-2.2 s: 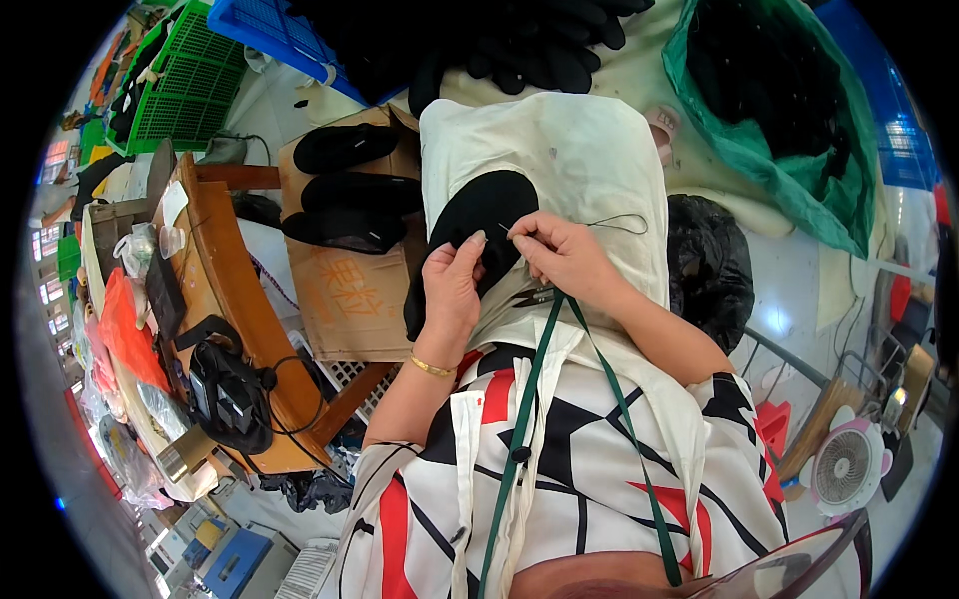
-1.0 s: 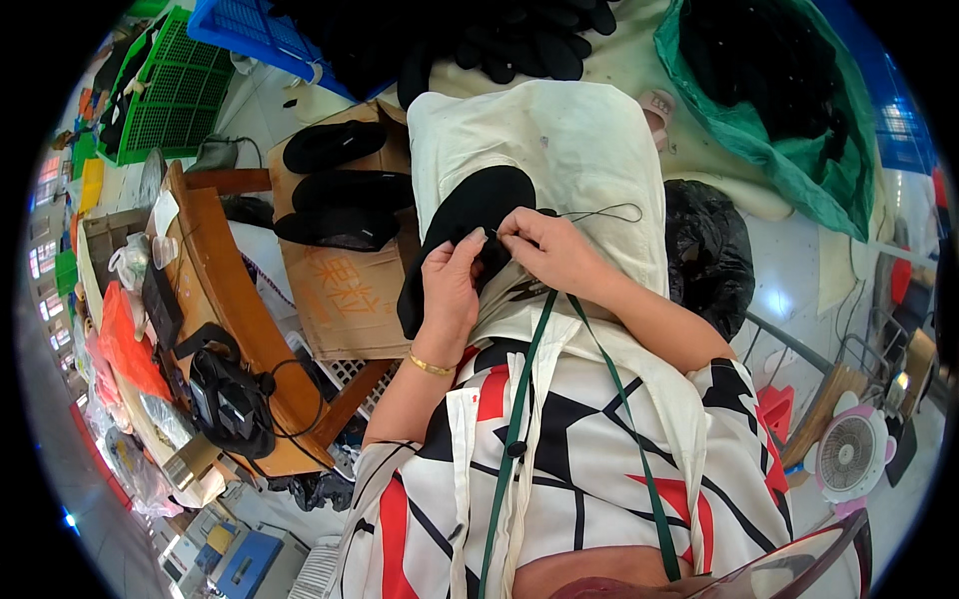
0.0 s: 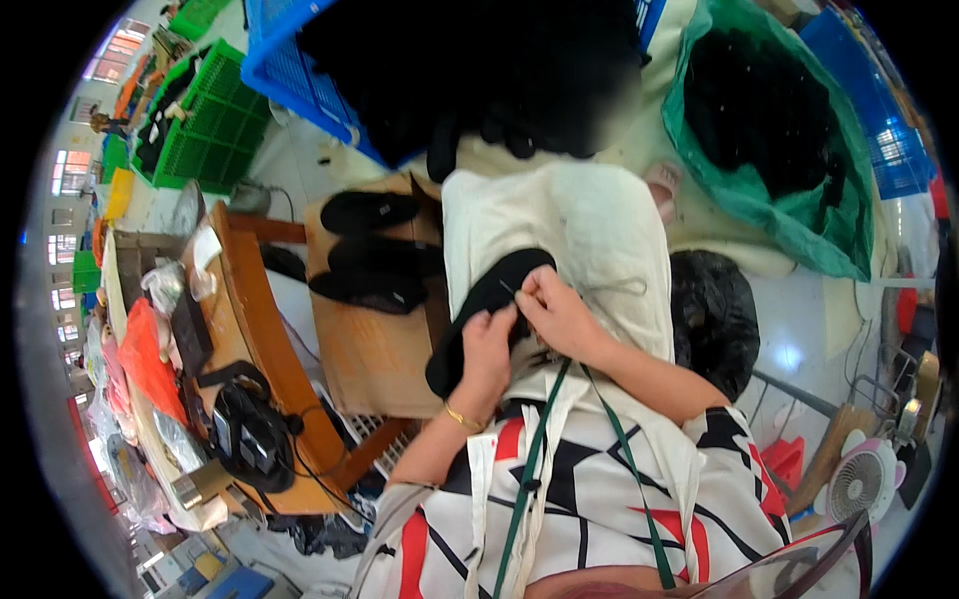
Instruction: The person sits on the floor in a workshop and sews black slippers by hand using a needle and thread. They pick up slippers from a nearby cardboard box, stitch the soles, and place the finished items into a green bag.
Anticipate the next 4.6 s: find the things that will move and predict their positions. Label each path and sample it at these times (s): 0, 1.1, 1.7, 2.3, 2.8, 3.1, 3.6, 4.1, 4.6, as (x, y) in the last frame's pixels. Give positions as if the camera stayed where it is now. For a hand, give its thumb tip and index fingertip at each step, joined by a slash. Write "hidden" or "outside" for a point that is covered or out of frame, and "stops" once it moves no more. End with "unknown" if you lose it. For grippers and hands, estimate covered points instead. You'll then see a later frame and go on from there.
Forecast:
black slipper: (482, 304) (502, 309) (566, 274) (569, 281) (574, 281) (567, 283) (564, 277) stops
sewing needle with black thread: (509, 289) (650, 200) (807, 259) (781, 261) (789, 256) (775, 258) (624, 305) (575, 315) (571, 311)
left hand: (513, 307)/(510, 317) (537, 317)/(518, 334) (569, 321)/(559, 303) (573, 319)/(571, 304) (570, 316)/(576, 307) (568, 326)/(567, 308) (562, 315)/(559, 310) unknown
right hand: (521, 298)/(532, 294) (676, 173)/(682, 191) (826, 256)/(821, 261) (796, 252)/(789, 255) (790, 256)/(784, 259) (773, 259)/(771, 255) (616, 311)/(609, 309) (590, 329)/(585, 320) (587, 326)/(583, 316)

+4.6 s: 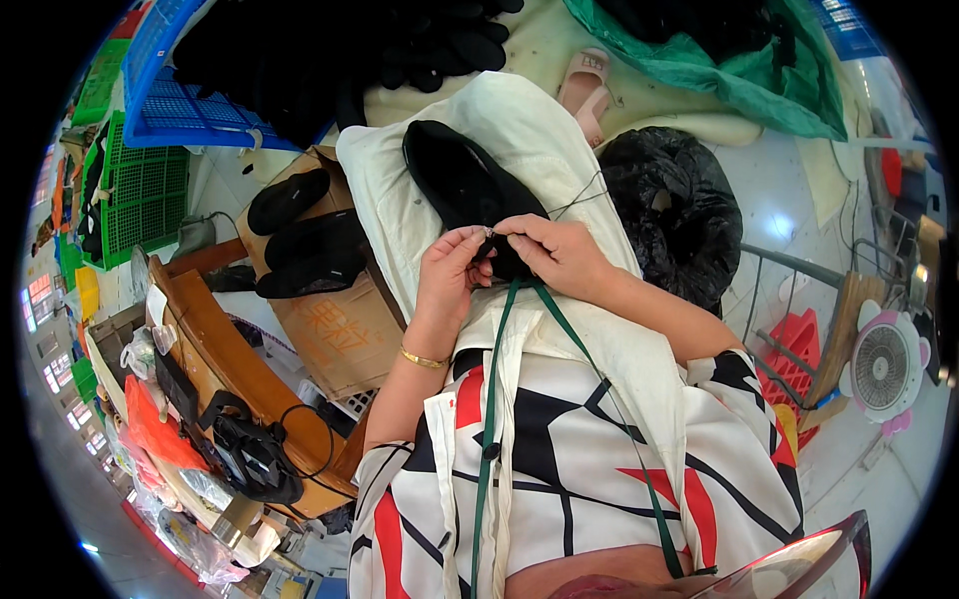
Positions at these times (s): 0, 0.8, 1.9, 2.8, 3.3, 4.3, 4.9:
sewing needle with black thread: (491, 231) (497, 233) (516, 227) (503, 209) (483, 227) (487, 246) (487, 211)
small shiny square bead: (485, 231) (488, 232) hidden hidden (474, 241) (481, 248) (481, 254)
left hand: (477, 235)/(485, 232) (476, 233)/(484, 232) (502, 237)/(502, 236) (505, 244)/(500, 241) (476, 249)/(472, 239) (481, 255)/(474, 242) (481, 264)/(477, 248)
right hand: (514, 242)/(506, 232) (520, 244)/(513, 235) (517, 240)/(515, 240) (513, 219)/(510, 208) (495, 232)/(489, 226) (498, 256)/(499, 244) (492, 190)/(494, 205)

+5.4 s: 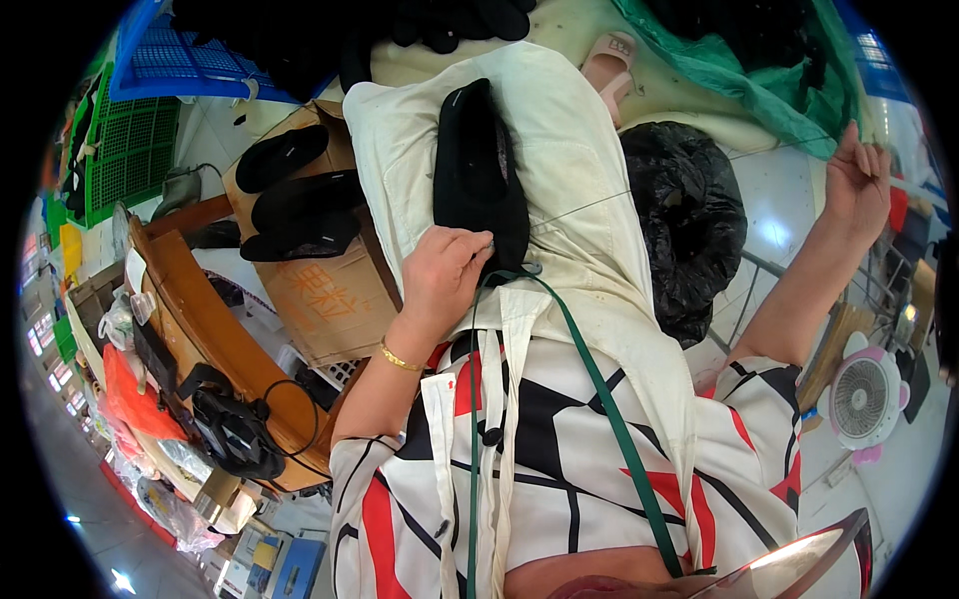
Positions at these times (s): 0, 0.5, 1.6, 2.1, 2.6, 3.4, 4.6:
sewing needle with black thread: (850, 132) (578, 155) (487, 229) (467, 226) (493, 142) (491, 214) (496, 233)
right hand: (881, 150)/(876, 156) (585, 171)/(574, 161) (506, 229)/(506, 221) (485, 217)/(488, 213) (491, 138)/(495, 155) (513, 218)/(506, 209) (514, 248)/(517, 239)

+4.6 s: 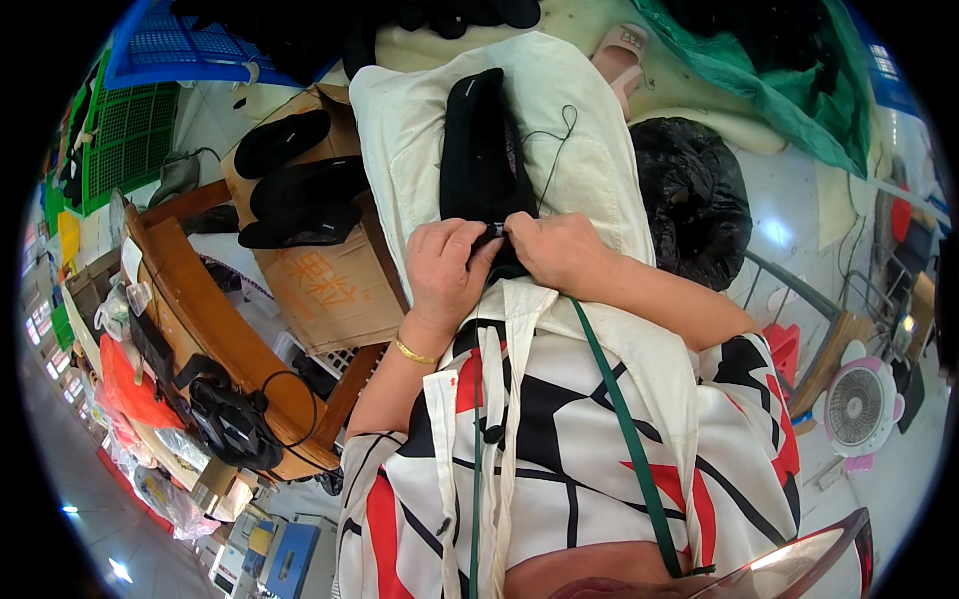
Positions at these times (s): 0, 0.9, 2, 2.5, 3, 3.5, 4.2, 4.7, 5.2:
black slipper: (485, 171) (485, 171) (474, 183) (492, 172) (494, 179) (488, 172) (418, 202) (440, 189) (441, 194)
sewing needle with black thread: (503, 226) (498, 227) (474, 143) (569, 81) (691, 27) (799, 5) (886, 116) (638, 84) (391, 115)
small shiny square bead: (498, 229) (494, 227) (501, 228) (500, 227) (499, 227) (497, 216) (366, 205) (392, 159) (403, 158)
left hand: (489, 241)/(483, 231) (489, 242)/(484, 232) (489, 244)/(490, 230) (487, 236)/(488, 223) (492, 232)/(485, 228) (490, 251)/(455, 237) (347, 157)/(353, 140) (345, 143)/(341, 164) (402, 173)/(385, 173)
right hand: (521, 242)/(525, 233) (513, 234)/(517, 224) (475, 150)/(477, 162) unknown

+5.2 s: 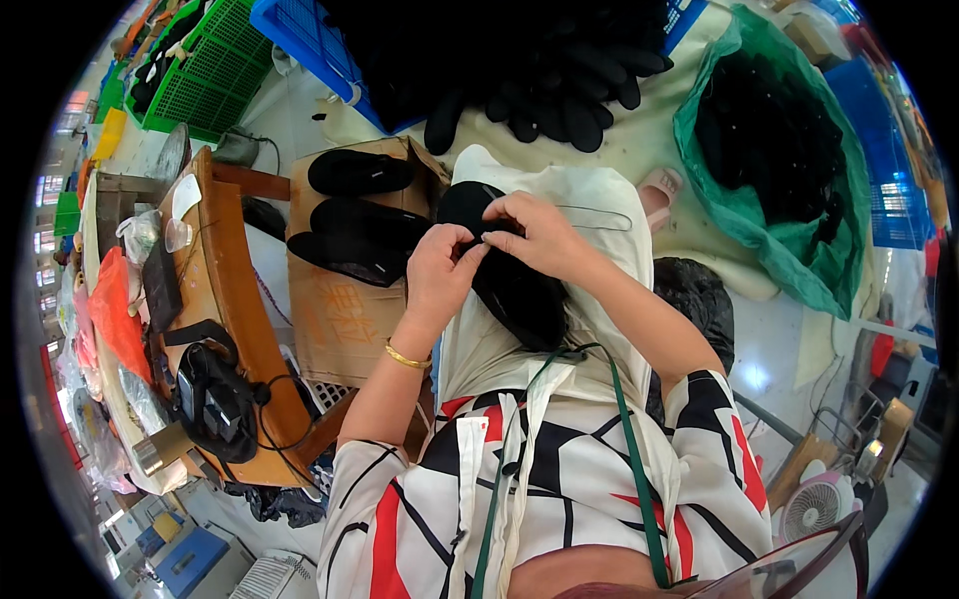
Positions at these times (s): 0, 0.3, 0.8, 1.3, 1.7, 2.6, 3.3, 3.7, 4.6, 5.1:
sewing needle with black thread: (490, 198) (502, 205) (517, 241) (514, 194) (509, 218) (516, 256) (579, 265) (493, 237) (484, 238) (484, 236)
left hand: (481, 248)/(467, 242) (487, 247)/(477, 239) (479, 233)/(472, 231) (493, 252)/(480, 224) (481, 245)/(475, 225) (486, 241)/(475, 228) (494, 219)/(471, 219) (473, 226)/(466, 234) stops
right hand: (495, 237)/(494, 217) (506, 245)/(503, 229) (517, 261)/(540, 257) (541, 180)/(531, 207) (528, 221)/(522, 244) (532, 256)/(528, 265) (583, 271)/(577, 264) (510, 254)/(508, 253) (499, 261)/(503, 251) (507, 262)/(505, 247)

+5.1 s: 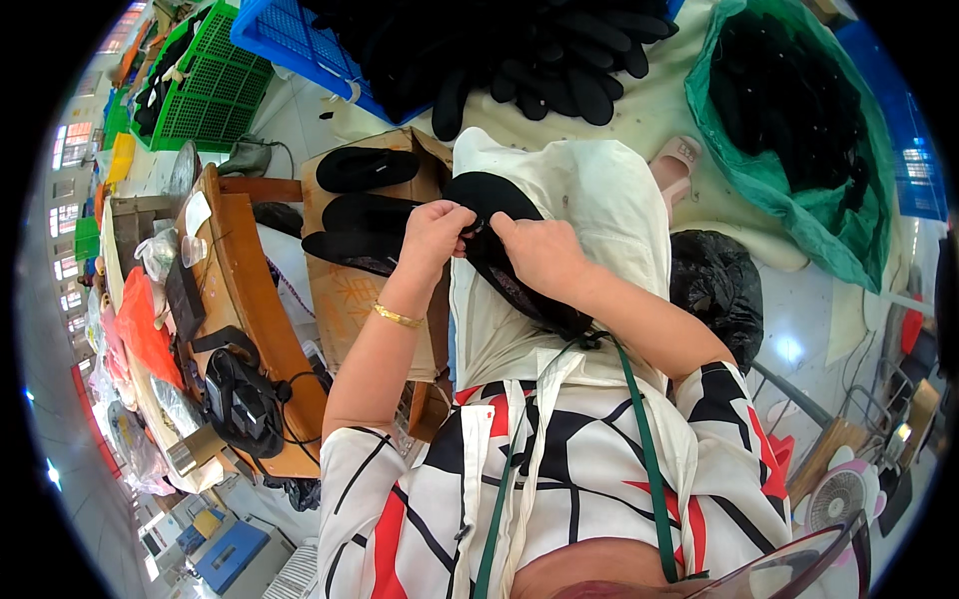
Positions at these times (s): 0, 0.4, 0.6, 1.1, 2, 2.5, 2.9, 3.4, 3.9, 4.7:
black slipper: (505, 262) (508, 264) (506, 264) (513, 266) (515, 276) (524, 268) (520, 267) (525, 253) (520, 255) (513, 271)
sewing needle with black thread: (487, 222) (486, 221) (486, 221) (489, 220) (477, 221) (475, 207) (461, 180) (705, 122) (563, 171) (479, 188)
left hand: (471, 213)/(470, 225) (472, 213)/(470, 225) (473, 215)/(470, 225) (475, 214)/(469, 225) (471, 223)/(467, 231) (469, 206)/(478, 226) (467, 205)/(479, 228) (472, 200)/(467, 218) (471, 201)/(460, 197) (489, 232)/(477, 211)
right hand: (513, 246)/(509, 231) (512, 240)/(509, 229) (507, 236)/(508, 229) (506, 230)/(504, 227) (484, 226)/(494, 216) (481, 219)/(489, 213) (468, 184)/(475, 183) (727, 109)/(721, 120) (587, 188)/(576, 168) (501, 173)/(494, 204)

